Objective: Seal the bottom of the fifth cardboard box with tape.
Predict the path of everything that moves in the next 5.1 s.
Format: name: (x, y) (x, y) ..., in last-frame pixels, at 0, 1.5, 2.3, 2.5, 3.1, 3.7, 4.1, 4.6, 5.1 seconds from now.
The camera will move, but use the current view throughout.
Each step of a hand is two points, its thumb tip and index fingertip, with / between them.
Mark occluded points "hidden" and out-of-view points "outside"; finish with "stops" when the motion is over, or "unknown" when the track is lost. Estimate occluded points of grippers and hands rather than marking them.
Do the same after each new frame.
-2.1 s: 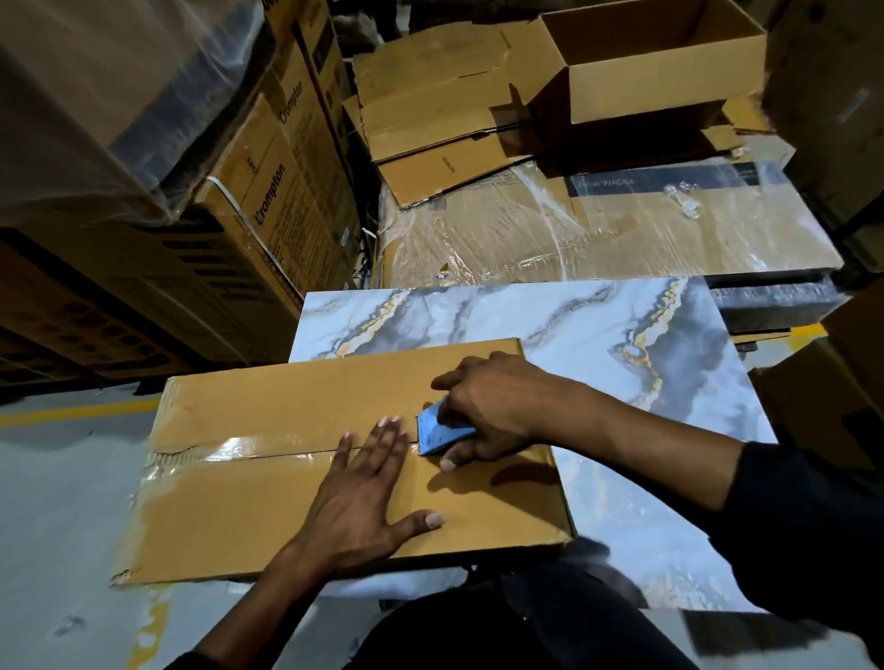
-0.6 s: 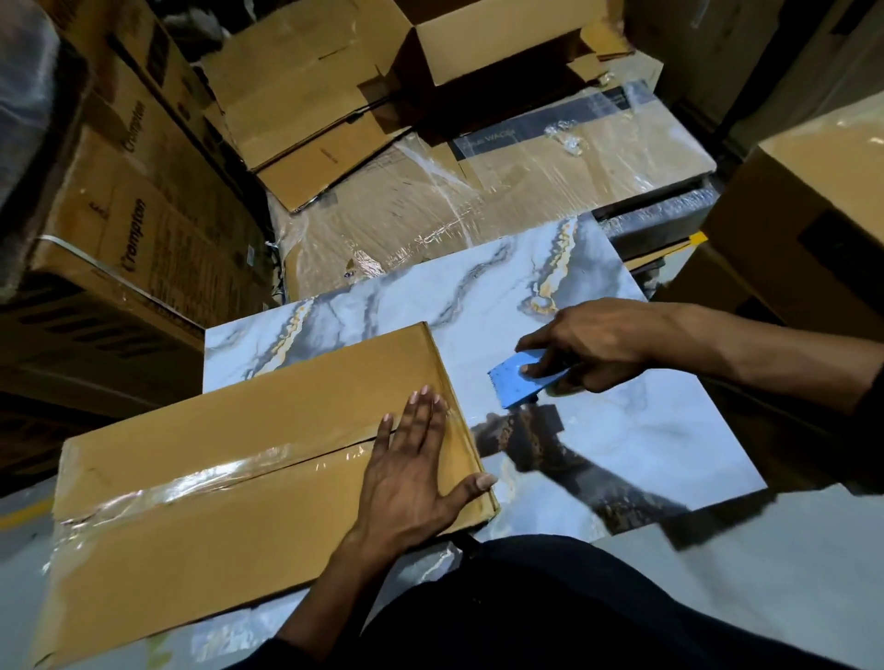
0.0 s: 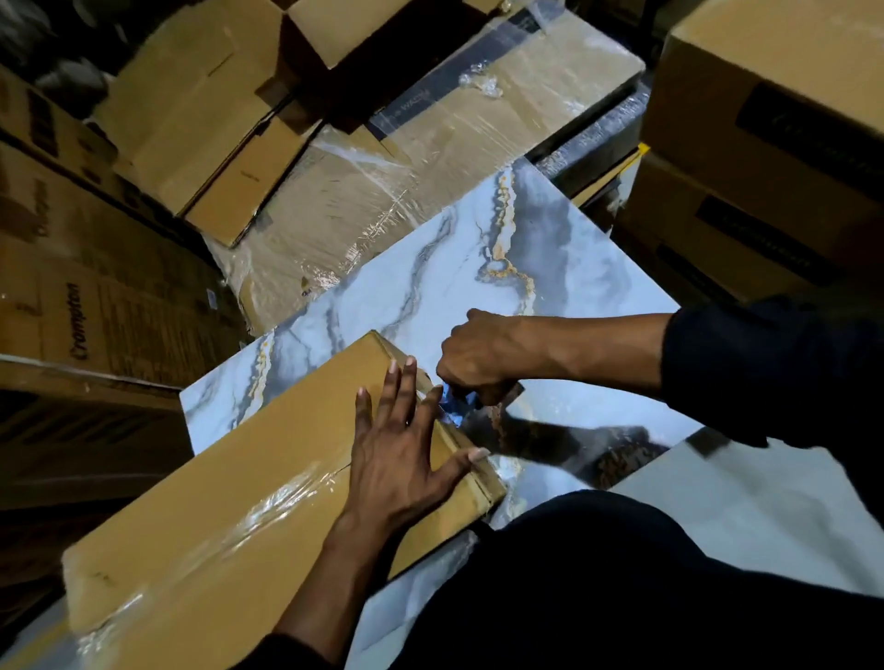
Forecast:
long brown cardboard box with taped seam: (283, 508) (291, 515) (279, 525) (271, 529) (262, 506) (283, 435) (286, 414) (281, 425) (273, 446)
blue tape dispenser with clear tape roll: (463, 403) (527, 384) (532, 372) (532, 372) (532, 372) (532, 372) (522, 393) (529, 371) (478, 397)
left hand: (476, 444)/(440, 382) (421, 377)/(412, 358) (393, 372)/(389, 344) (359, 398)/(347, 372) (354, 472)/(314, 450) (331, 489)/(287, 474) (331, 448)/(268, 433) (379, 454)/(316, 433) (318, 500)/(355, 491)
right hand: (498, 381)/(490, 375) (512, 367)/(498, 366) (408, 374)/(403, 345) (397, 375)/(393, 346) (346, 373)/(358, 349) (396, 431)/(412, 388) (414, 377)/(412, 383) (527, 370)/(517, 363) (465, 418)/(445, 405)

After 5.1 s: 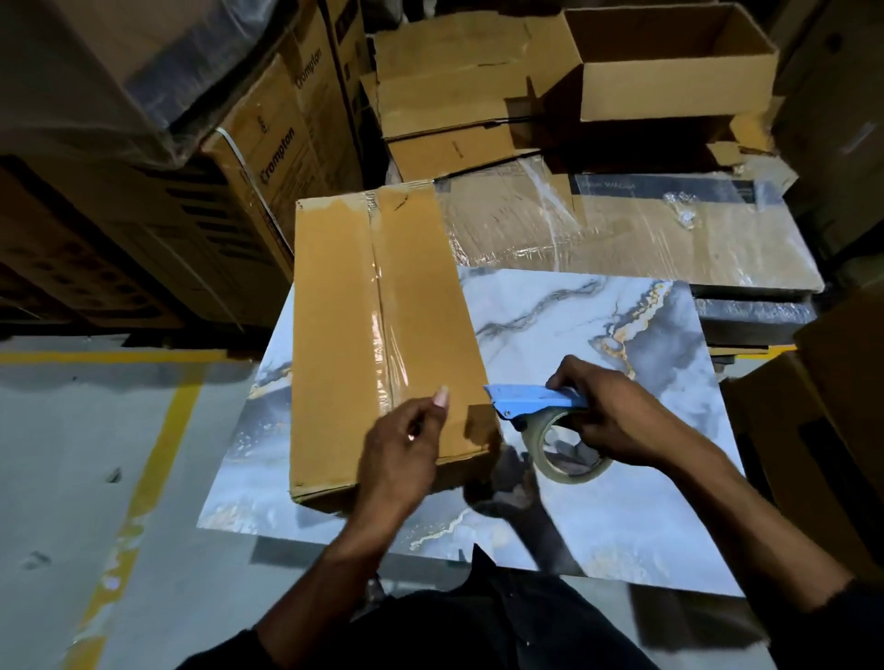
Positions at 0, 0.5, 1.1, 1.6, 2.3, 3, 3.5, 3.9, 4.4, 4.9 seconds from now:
blue tape dispenser with clear tape roll: (552, 421) (408, 404) (379, 438) (434, 440) (443, 436) (425, 449) (501, 431) (506, 433) (575, 427) (547, 484)
left hand: (442, 386)/(450, 406) (319, 407)/(365, 420) (286, 452)/(299, 475) (277, 485)/(287, 494) (285, 478)/(283, 502) (312, 485)/(302, 445) (357, 539)/(340, 459) (470, 512)/(447, 426) (493, 520)/(473, 431) (505, 509)/(479, 433)
right hand: (562, 419)/(561, 397) (391, 435)/(362, 378) (367, 500)/(335, 404) (443, 495)/(399, 409) (438, 460)/(405, 401) (408, 500)/(377, 421) (520, 447)/(505, 448) (540, 433)/(524, 436) (611, 435)/(586, 420) (566, 481)/(563, 472)

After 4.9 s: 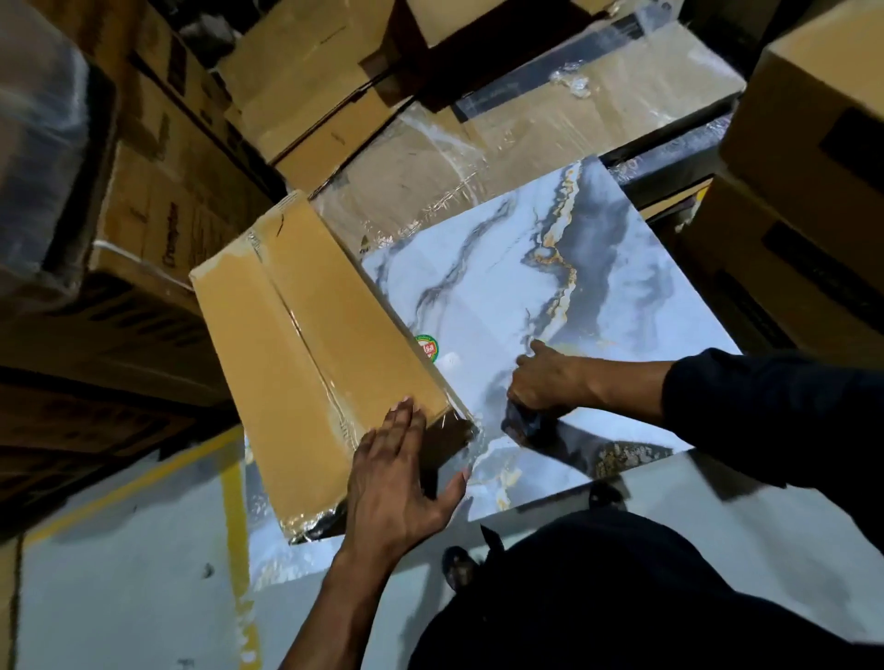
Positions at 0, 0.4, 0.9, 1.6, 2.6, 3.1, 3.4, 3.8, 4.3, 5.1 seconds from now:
long brown cardboard box with taped seam: (325, 366) (328, 353) (331, 360) (317, 349) (311, 366) (309, 355) (302, 353) stops
blue tape dispenser with clear tape roll: (528, 414) (553, 388) (560, 354) (551, 365) stops
left hand: (462, 465)/(420, 406) (501, 440)/(456, 414) (474, 361)/(467, 361) (446, 385)/(464, 371) (395, 398)/(417, 377) (317, 446)/(331, 416) (296, 500)/(314, 451) (293, 536)/(314, 459) (305, 533)/(319, 455) (300, 549)/(323, 454)
right hand: (534, 406)/(531, 399) (560, 375)/(535, 391) (507, 382)/(488, 365) (436, 495)/(454, 425) (428, 420)/(475, 385) (385, 480)/(435, 439) (363, 475)/(384, 425) (296, 517)/(308, 436) (368, 498)/(324, 444) (313, 517)/(338, 443)

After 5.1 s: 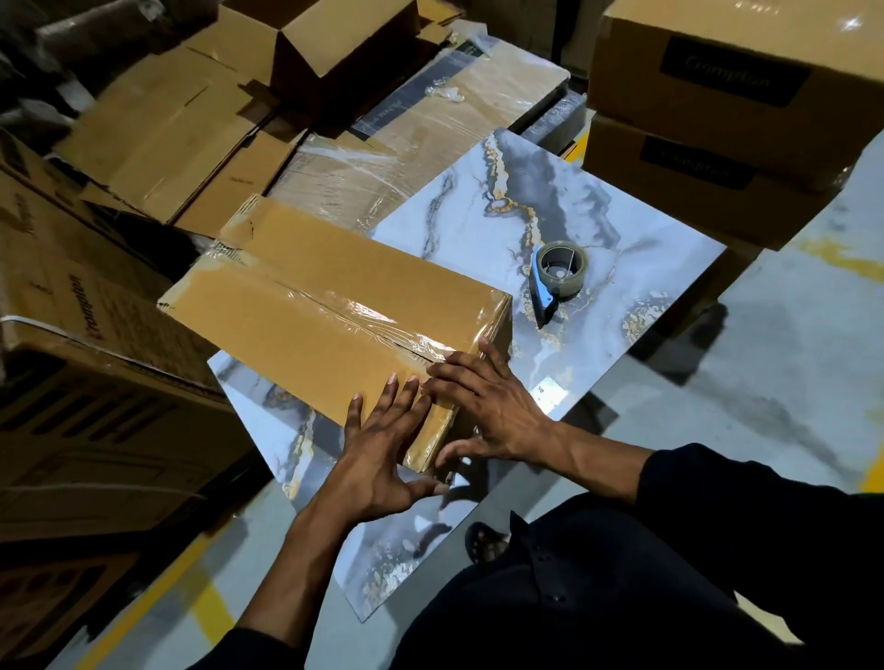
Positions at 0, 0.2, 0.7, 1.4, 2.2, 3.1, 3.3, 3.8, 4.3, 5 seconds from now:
long brown cardboard box with taped seam: (341, 321) (342, 320) (342, 322) (345, 327) (343, 375) (315, 370) (290, 356) (293, 353) (316, 345) (361, 321)
left hand: (449, 477)/(427, 384) (441, 461)/(428, 385) (452, 456)/(415, 390) (398, 419)/(344, 383) (258, 385)/(204, 382) (312, 478)/(308, 393) (237, 458)/(224, 398) (324, 384)/(269, 379) (339, 403)/(266, 419) (323, 402)/(285, 398)
right hand: (439, 452)/(430, 377) (446, 448)/(429, 372) (446, 446)/(431, 369) (443, 387)/(440, 313) (399, 377)/(426, 378) (372, 411)/(359, 392) (371, 388)/(367, 367) (434, 398)/(419, 376) (422, 284)/(422, 261) (449, 357)/(459, 316)

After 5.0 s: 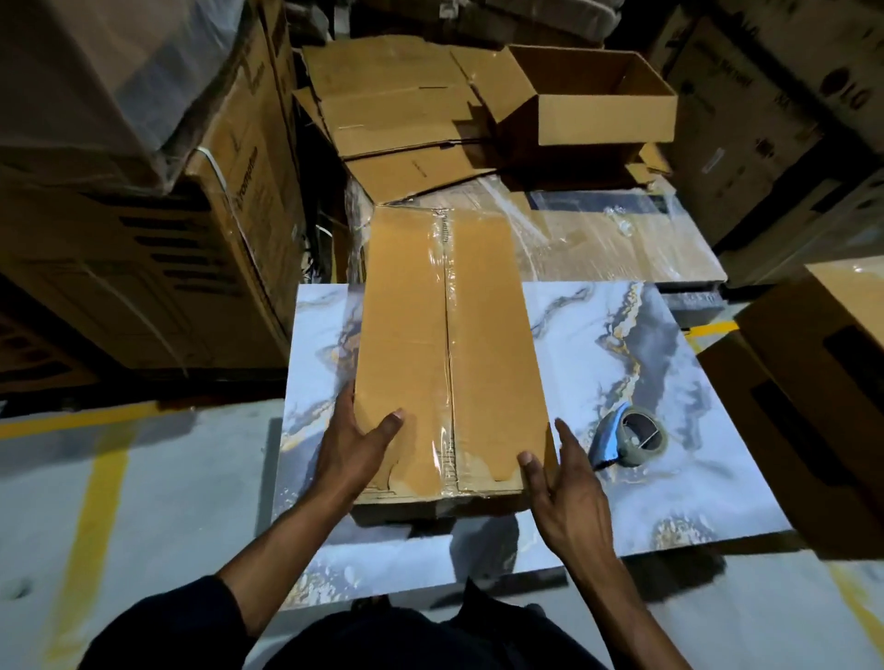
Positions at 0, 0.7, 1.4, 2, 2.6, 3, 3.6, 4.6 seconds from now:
long brown cardboard box with taped seam: (449, 352) (471, 336) stops
blue tape dispenser with clear tape roll: (630, 437) (630, 437) (630, 437) (630, 437) (626, 442) (639, 447) (671, 383) (525, 442)
left hand: (397, 407)/(366, 377) (444, 384)/(396, 363) (522, 486)/(504, 405) (544, 442)/(539, 394) (613, 483)/(625, 499) (607, 453)/(630, 478) (630, 395)/(646, 403) (366, 467)/(368, 495)
right hand: (527, 453)/(553, 422) (494, 485)/(520, 418) (517, 469)/(529, 422) (576, 459)/(585, 434) (635, 429)/(605, 414) (641, 422)/(620, 417) (692, 386)/(676, 356) (552, 465)/(518, 425)

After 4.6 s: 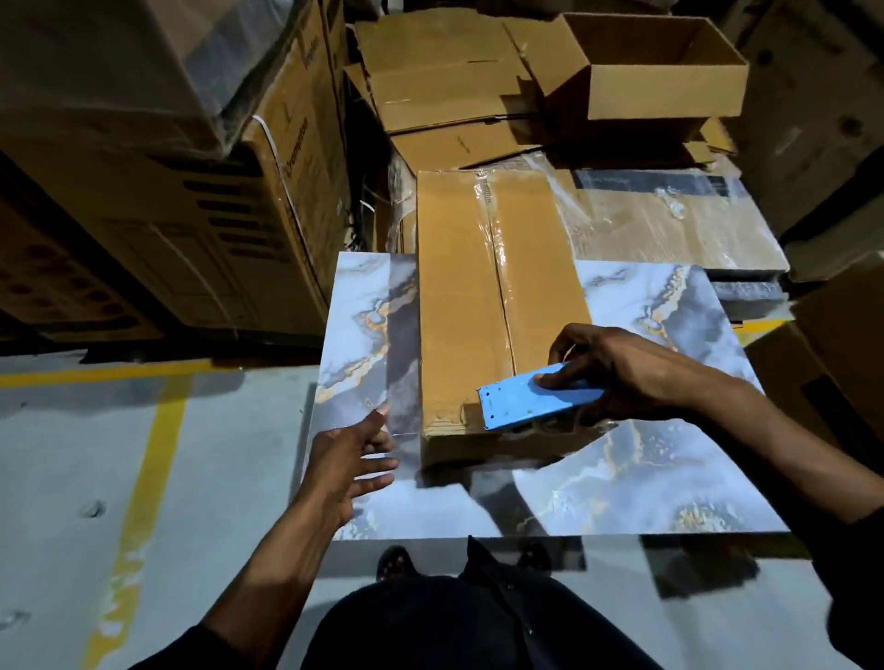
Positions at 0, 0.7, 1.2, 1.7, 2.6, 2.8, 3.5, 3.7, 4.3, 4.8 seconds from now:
long brown cardboard box with taped seam: (500, 304) (500, 304) (501, 304) (500, 308) (500, 304) (503, 308) (507, 310) (511, 307) (523, 307) (531, 308)
blue tape dispenser with clear tape roll: (541, 399) (522, 406) (512, 411) (511, 414) (516, 422) (590, 418) (626, 417) (644, 415) (686, 420) (665, 424)
left hand: (389, 413)/(390, 439) (419, 438)/(415, 458) (421, 430)/(424, 460) (400, 393)/(412, 393) (490, 504)/(466, 404) (488, 503)/(464, 406) (599, 493)/(578, 400) (592, 488)/(577, 401) (586, 490)/(582, 406) (583, 481)/(582, 404)
right hand: (566, 422)/(535, 382) (536, 414)/(506, 384) (533, 420)/(500, 383) (521, 428)/(497, 385) (536, 420)/(515, 419) (615, 419)/(592, 403) (639, 436)/(607, 420) (657, 429)/(619, 414) (699, 427)/(659, 424) (686, 435)/(650, 434)

